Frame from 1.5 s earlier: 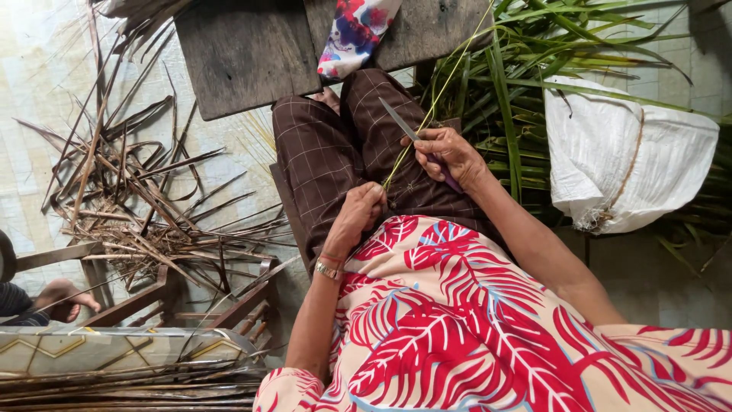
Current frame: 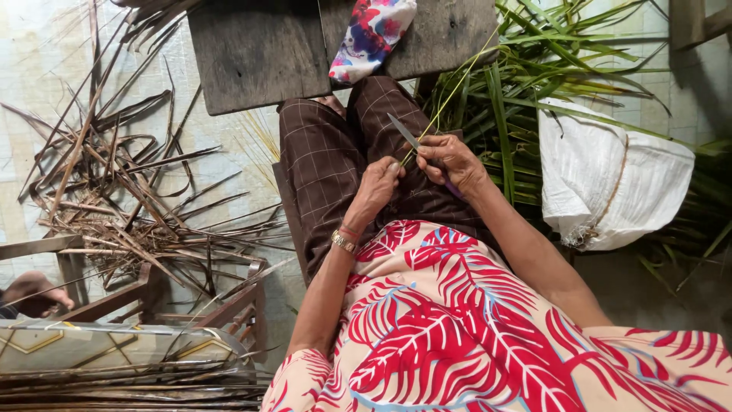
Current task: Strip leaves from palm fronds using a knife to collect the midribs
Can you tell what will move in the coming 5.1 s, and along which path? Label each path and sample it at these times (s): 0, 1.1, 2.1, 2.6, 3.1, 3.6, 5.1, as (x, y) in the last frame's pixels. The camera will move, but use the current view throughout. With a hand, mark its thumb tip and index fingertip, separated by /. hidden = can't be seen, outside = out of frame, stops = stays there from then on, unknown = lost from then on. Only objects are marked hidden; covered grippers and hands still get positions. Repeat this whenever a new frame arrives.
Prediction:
purple-handled knife: (422, 152) (426, 152) (456, 134) (480, 118) (425, 152) stops
thin yellow-green palm midrib: (444, 105) (449, 103) (440, 128) (442, 118) (448, 100) (427, 129) (408, 150)
left hand: (397, 164)/(405, 172) (395, 171)/(398, 170) (364, 198)/(370, 203) (370, 190)/(371, 189) (407, 153)/(409, 154) (378, 192)/(379, 191) (368, 190)/(373, 193)
right hand: (415, 150)/(411, 145) (420, 148)/(417, 141) (447, 128)/(446, 122) (474, 108)/(467, 96) (422, 152)/(416, 140) stops

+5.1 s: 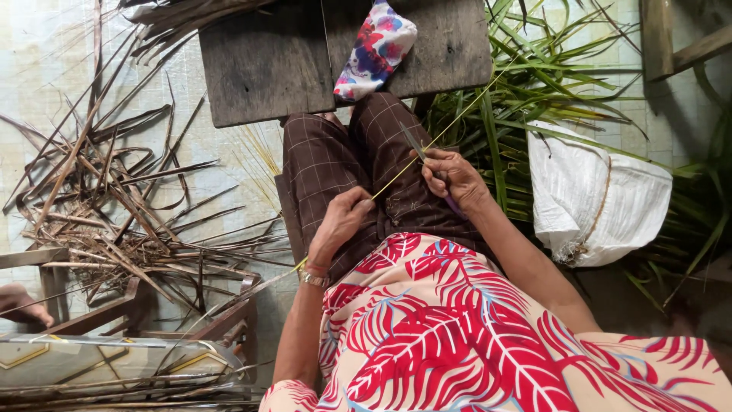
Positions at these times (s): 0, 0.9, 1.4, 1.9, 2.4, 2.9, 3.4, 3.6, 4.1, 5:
purple-handled knife: (428, 164) (429, 164) (436, 164) (429, 162) (433, 164) (436, 163) (439, 159) (449, 154) (419, 173) (511, 137)
thin yellow-green palm midrib: (409, 164) (392, 182) (354, 213) (362, 207) (356, 212) (329, 224) (309, 220) (286, 223) (345, 215) (332, 213)
left hand: (370, 202)/(374, 205) (400, 178)/(402, 176) (358, 213)/(360, 214) (407, 174)/(408, 172) (374, 199)/(377, 200) (346, 214)/(349, 217) (325, 210)/(329, 213) (309, 204)/(312, 206) (395, 183)/(395, 179) (358, 202)/(358, 201)
right hand: (422, 162)/(419, 151) (426, 161)/(423, 152) (430, 157)/(427, 149) (425, 160)/(423, 152) (428, 160)/(426, 151) (431, 156)/(429, 151) (435, 152)/(434, 147) (446, 146)/(444, 139) (415, 170)/(409, 157) (509, 126)/(502, 119)

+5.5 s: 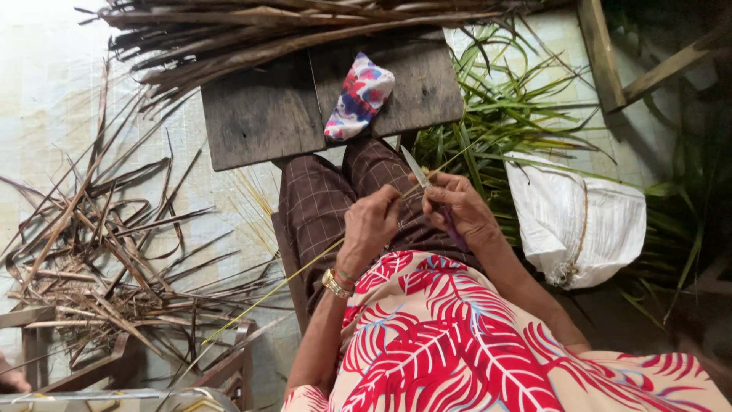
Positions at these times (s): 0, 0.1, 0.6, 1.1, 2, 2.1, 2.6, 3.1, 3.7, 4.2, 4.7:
purple-handled knife: (431, 193) (435, 186) (528, 151) (418, 195) (428, 187) (429, 188) (421, 206) (418, 206) (418, 204) (437, 200) (413, 211)
thin yellow-green palm midrib: (356, 230) (364, 227) (364, 203) (350, 164) (315, 253) (316, 262) (333, 274) (333, 277) (317, 302) (310, 300) (357, 259)
left hand: (399, 203)/(397, 201) (401, 207)/(398, 206) (333, 218)/(331, 218) (306, 156)/(305, 151) (403, 199)/(393, 175) (405, 197)/(406, 194) (407, 210)/(410, 210) (397, 222)/(401, 223) (381, 243)/(386, 245) (353, 239)/(359, 242) (401, 210)/(406, 214)
right hand: (424, 191)/(419, 181) (430, 182)/(425, 177) (526, 136)/(518, 134) (413, 192)/(406, 184) (421, 178)/(418, 176) (422, 180)/(421, 177) (417, 204)/(413, 197) (412, 205)/(407, 200) (414, 202)/(412, 199) (433, 199)/(431, 198) (411, 210)/(402, 200)

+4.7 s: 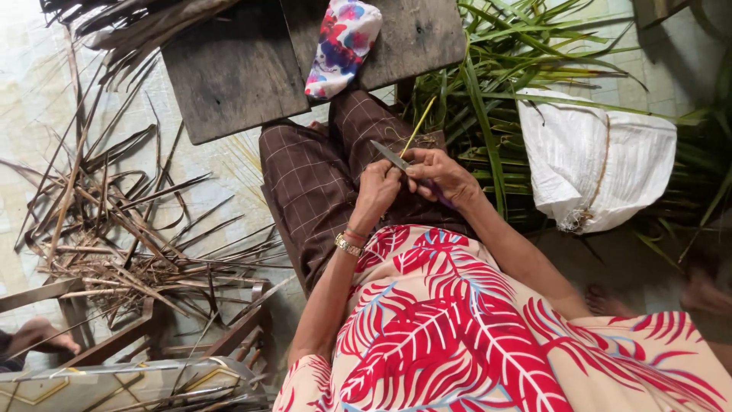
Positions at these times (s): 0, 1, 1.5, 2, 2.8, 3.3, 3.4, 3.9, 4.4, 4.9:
purple-handled knife: (411, 172) (415, 164) (418, 159) (410, 164) (417, 155) (413, 154) (406, 162) (411, 166) (419, 157) (412, 145)
thin yellow-green palm midrib: (353, 227) (344, 254) (329, 282) (349, 232) (351, 252) (354, 229) (367, 207) (347, 241) (324, 289) (195, 219)
left hand: (397, 170)/(404, 174) (398, 178)/(403, 182) (381, 211)/(388, 217) (390, 174)/(396, 179) (393, 201)/(398, 210) (375, 192)/(379, 201) (392, 176)/(393, 180) (397, 181)/(402, 187) (379, 210)/(385, 216) (216, 189)/(224, 194)
right hand: (408, 172)/(398, 160) (409, 164)/(404, 160) (413, 158)/(410, 155) (408, 168)/(402, 158) (416, 157)/(415, 154) (414, 158)/(410, 150) (407, 167)/(398, 157) (410, 170)/(403, 166) (416, 158)/(415, 154) (402, 139)/(402, 135)

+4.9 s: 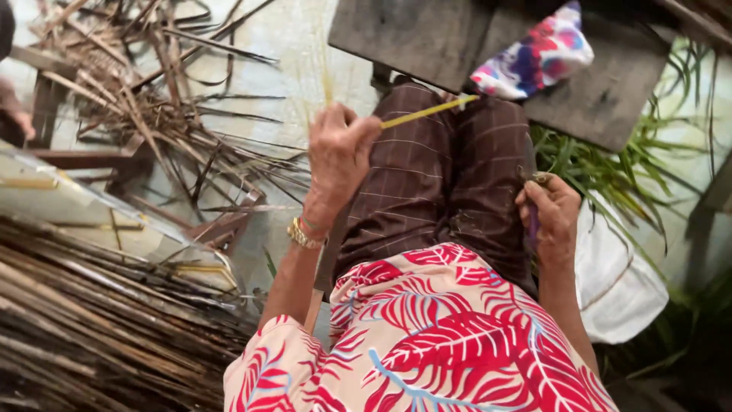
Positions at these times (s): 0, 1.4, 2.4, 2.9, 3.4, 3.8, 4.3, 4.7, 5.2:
purple-handled knife: (532, 195) (524, 153) (576, 234) (543, 246) (540, 215) (523, 189) (525, 219) (513, 223) (585, 211)
thin yellow-green palm midrib: (334, 136) (324, 123) hidden hidden hidden hidden hidden hidden hidden
left hand: (377, 124)/(376, 132) (331, 174)/(328, 159) (440, 127)/(407, 104) (457, 126)/(419, 93) (456, 124)/(424, 88) (453, 124)/(423, 87) (454, 124)/(426, 87) (457, 126)/(431, 89) (462, 134)/(444, 90)
right hand: (528, 183)/(528, 179) (518, 159)/(527, 152) (579, 220)/(585, 219) (537, 249)/(536, 252) (537, 213)/(538, 212) (513, 188)/(512, 186) (518, 220)/(526, 214) (510, 228)/(513, 226) (574, 212)/(574, 215)

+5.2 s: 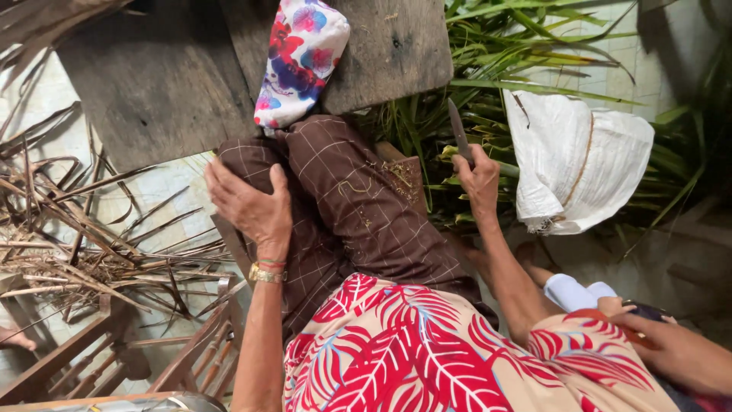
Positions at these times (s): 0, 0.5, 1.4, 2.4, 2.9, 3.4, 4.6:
purple-handled knife: (464, 147) (405, 281) (397, 275) (400, 253) (384, 241) (377, 181) (501, 137)
long green palm leaflet: hidden (488, 270) (433, 103) (416, 102) (381, 99) (417, 107) (435, 165)
left hand: (280, 171)/(214, 159) (403, 251)/(415, 262) (331, 230)/(331, 223) (335, 224)/(333, 224) (325, 219)/(320, 221) (338, 230)/(335, 235) (343, 214)/(350, 206)
right hand: (455, 155)/(458, 157) (394, 293)/(399, 284) (391, 281)/(388, 259) (394, 262)/(391, 233) (373, 248)/(370, 220) (380, 193)/(375, 167) (494, 146)/(507, 122)

